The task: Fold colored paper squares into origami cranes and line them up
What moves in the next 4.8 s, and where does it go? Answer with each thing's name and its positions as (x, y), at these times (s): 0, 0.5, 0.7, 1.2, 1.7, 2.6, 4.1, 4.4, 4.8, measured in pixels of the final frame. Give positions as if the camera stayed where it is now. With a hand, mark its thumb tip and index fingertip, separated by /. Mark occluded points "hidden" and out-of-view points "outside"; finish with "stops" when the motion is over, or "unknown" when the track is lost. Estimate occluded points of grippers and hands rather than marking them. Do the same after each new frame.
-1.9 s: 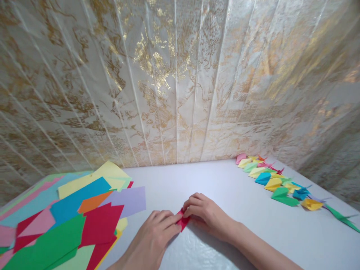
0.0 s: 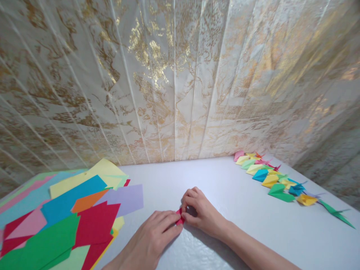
red folded origami paper: (180, 218) (180, 218) (181, 216) (181, 215) (180, 217) (181, 216) (168, 225) (169, 221) (168, 222)
left hand: (169, 233)/(187, 228) (171, 231)/(187, 228) (170, 230)/(186, 230) (169, 230)/(187, 230) (163, 236)/(186, 229) (167, 236)/(185, 232) (169, 229)/(171, 225) (165, 229)/(168, 227) (164, 227)/(169, 229)
right hand: (184, 215)/(183, 216) (185, 214)/(183, 213) (186, 220)/(183, 211) (186, 219)/(183, 208) (184, 213)/(185, 215) (185, 217)/(183, 207) (182, 232)/(170, 237) (184, 228)/(169, 233) (182, 229)/(167, 233)

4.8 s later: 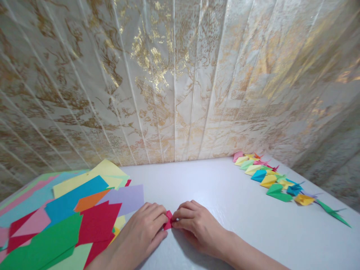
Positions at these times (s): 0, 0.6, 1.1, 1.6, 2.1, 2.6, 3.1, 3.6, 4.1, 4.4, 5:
left hand: (164, 226)/(169, 228) (166, 224)/(169, 230) (166, 231)/(168, 230) (163, 219)/(169, 224) (163, 212)/(166, 221) (163, 210)/(166, 220) (163, 210)/(166, 218) (164, 210)/(167, 218) (167, 211)/(169, 217) (165, 213)/(167, 217) (164, 215)/(168, 217)
right hand: (182, 228)/(168, 232) (182, 231)/(168, 231) (179, 226)/(170, 230) (182, 230)/(173, 232) (185, 231)/(169, 231) (182, 230)/(172, 234) (181, 232)/(174, 235) (180, 232)/(172, 233) (176, 232)/(168, 230) stops

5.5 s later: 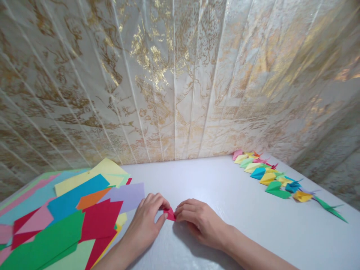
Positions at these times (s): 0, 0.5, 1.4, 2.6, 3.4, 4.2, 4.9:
left hand: (165, 212)/(168, 213) (159, 212)/(169, 210) (166, 209)/(171, 214) (169, 208)/(169, 215) (166, 211)/(165, 219) (165, 212)/(171, 215) (166, 217)/(172, 220)
right hand: (187, 223)/(175, 229) (186, 224)/(179, 231) (173, 213)/(170, 214) (172, 206)/(172, 212) (174, 207)/(175, 211) (177, 210)/(178, 213) (177, 213)/(174, 217)

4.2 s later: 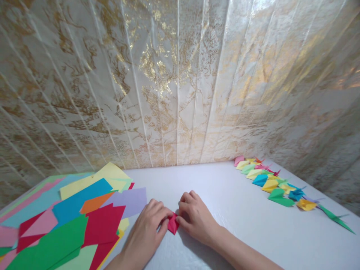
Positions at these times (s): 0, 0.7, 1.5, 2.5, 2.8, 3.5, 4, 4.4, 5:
red folded origami paper: (173, 224) (172, 223) (175, 222) (174, 222) (172, 224) (172, 224) (174, 204) (175, 211) (175, 214)
left hand: (167, 218)/(173, 222) (168, 223)/(174, 227) (172, 213)/(173, 222) (170, 211)/(173, 219) (170, 206)/(172, 217) (173, 208)/(172, 217) (177, 204)/(178, 200) (183, 216)/(184, 210) (179, 203)/(182, 214)
right hand: (179, 217)/(180, 219) (179, 220)/(176, 224) (180, 215)/(179, 216) (177, 216)/(175, 216) (175, 219)/(174, 216) (173, 218)/(175, 216) (180, 201)/(183, 206) (178, 212)/(174, 210) (177, 206)/(175, 211)

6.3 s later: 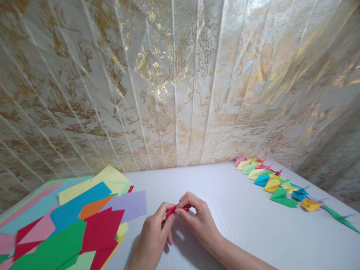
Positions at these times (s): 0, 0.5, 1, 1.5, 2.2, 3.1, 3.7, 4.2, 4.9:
red folded origami paper: (174, 211) (174, 217) (174, 217) (177, 209) (172, 222) (171, 223) (172, 224) (174, 222) (175, 225)
left hand: (177, 211)/(178, 215) (180, 208)/(180, 220) (180, 208)/(180, 222) (176, 209)/(175, 218) (169, 232)/(175, 230) (168, 225)/(174, 231) (167, 223)/(173, 229) (169, 216)/(174, 221) (172, 218)/(175, 223)
right hand: (176, 208)/(179, 215) (179, 200)/(178, 201) (181, 200)/(181, 205) (180, 198)/(184, 207) (180, 228)/(175, 222) (178, 224)/(173, 225) (176, 222)/(176, 226) (179, 214)/(176, 217) (179, 219)/(177, 219)

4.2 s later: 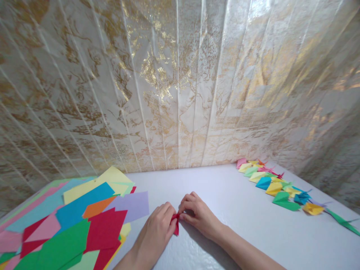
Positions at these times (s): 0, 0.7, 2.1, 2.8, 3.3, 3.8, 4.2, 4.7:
red folded origami paper: (176, 224) (177, 227) (177, 227) (177, 216) (180, 217) (179, 213) stops
left hand: (171, 217)/(176, 222) (174, 219)/(177, 224) (176, 213)/(177, 223) (185, 223)/(186, 220) (184, 212)/(187, 217) (181, 208)/(183, 217) (181, 208)/(182, 217) (180, 209)/(180, 220)
right hand: (181, 215)/(178, 218) (181, 221)/(179, 221) (178, 224)/(180, 220) (180, 216)/(175, 214) (180, 210)/(175, 215) (182, 202)/(180, 204) (180, 202)/(184, 209) (187, 191)/(190, 200)

